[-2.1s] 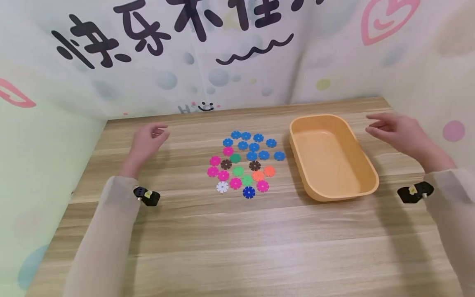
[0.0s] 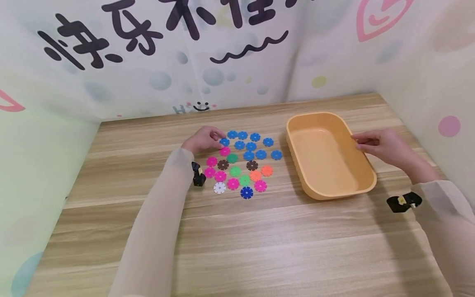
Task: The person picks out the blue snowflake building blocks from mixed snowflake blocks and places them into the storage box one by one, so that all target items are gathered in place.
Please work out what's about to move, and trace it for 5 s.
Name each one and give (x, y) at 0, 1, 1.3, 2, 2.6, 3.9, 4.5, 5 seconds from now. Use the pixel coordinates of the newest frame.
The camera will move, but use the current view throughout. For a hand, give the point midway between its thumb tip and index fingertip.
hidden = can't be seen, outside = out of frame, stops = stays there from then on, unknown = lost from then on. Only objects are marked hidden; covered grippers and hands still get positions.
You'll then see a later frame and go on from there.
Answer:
blue snowflake block: (224, 142) (223, 141) (224, 141) (234, 136) (284, 145) (320, 174) (317, 181) (316, 183)
left hand: (224, 142) (222, 141) (222, 140) (233, 132) (284, 141) (323, 170) (319, 177) (318, 177)

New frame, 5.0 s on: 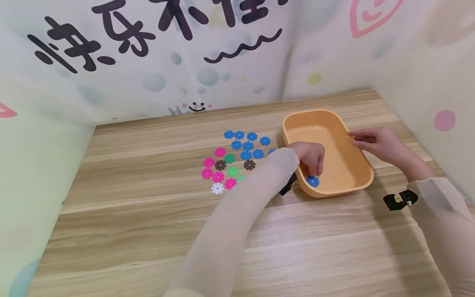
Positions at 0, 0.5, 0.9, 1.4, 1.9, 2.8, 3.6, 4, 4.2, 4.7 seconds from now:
blue snowflake block: (272, 151) (272, 151) (272, 151) (272, 151) (272, 151) (275, 153) (275, 153) (277, 153) (276, 152) (283, 148)
left hand: (315, 175) (321, 158) (299, 150) (268, 148) (273, 151) (275, 153) (276, 153) (277, 150) (276, 149) (284, 144)

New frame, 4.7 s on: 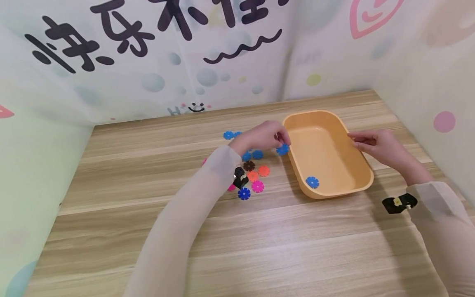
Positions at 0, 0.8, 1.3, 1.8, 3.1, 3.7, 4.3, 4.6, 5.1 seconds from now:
blue snowflake block: (283, 149) (308, 155) (311, 164) (310, 168) (307, 171) stops
left hand: (284, 145) (309, 152) (312, 157) (310, 163) (313, 152) (277, 139) (258, 152) stops

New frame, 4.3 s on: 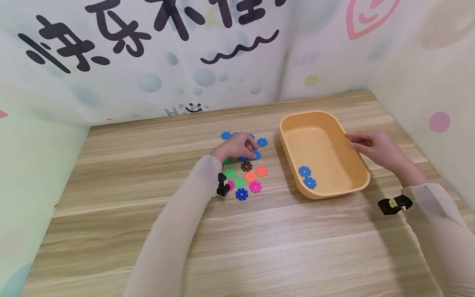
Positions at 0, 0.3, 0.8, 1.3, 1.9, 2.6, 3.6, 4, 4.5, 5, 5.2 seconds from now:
blue snowflake block: (256, 155) (256, 155) (256, 155) (256, 154) (258, 154) (258, 153) (298, 155) (305, 154) (302, 158) stops
left hand: (256, 153) (256, 155) (256, 155) (256, 155) (258, 156) (261, 150) (301, 150) (307, 150) (303, 152) stops

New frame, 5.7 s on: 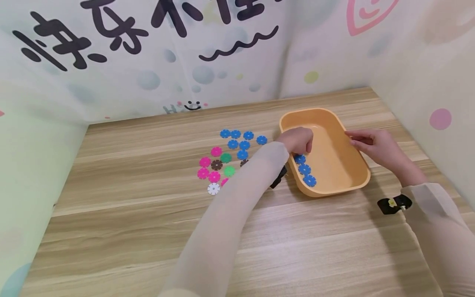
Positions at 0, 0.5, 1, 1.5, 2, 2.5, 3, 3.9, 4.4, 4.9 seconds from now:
left hand: (306, 152) (303, 133) (267, 135) (244, 153) stops

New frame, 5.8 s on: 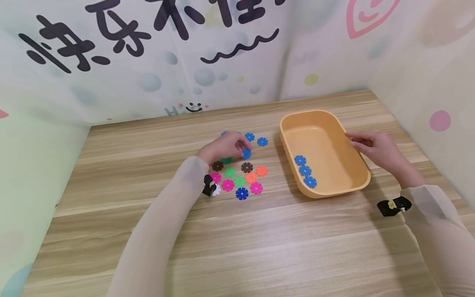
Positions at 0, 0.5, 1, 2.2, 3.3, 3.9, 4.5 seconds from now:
blue snowflake block: (246, 153) (256, 148) (276, 146) (300, 141) (297, 148) stops
left hand: (246, 152) (256, 146) (277, 142) (301, 137) (300, 142) stops

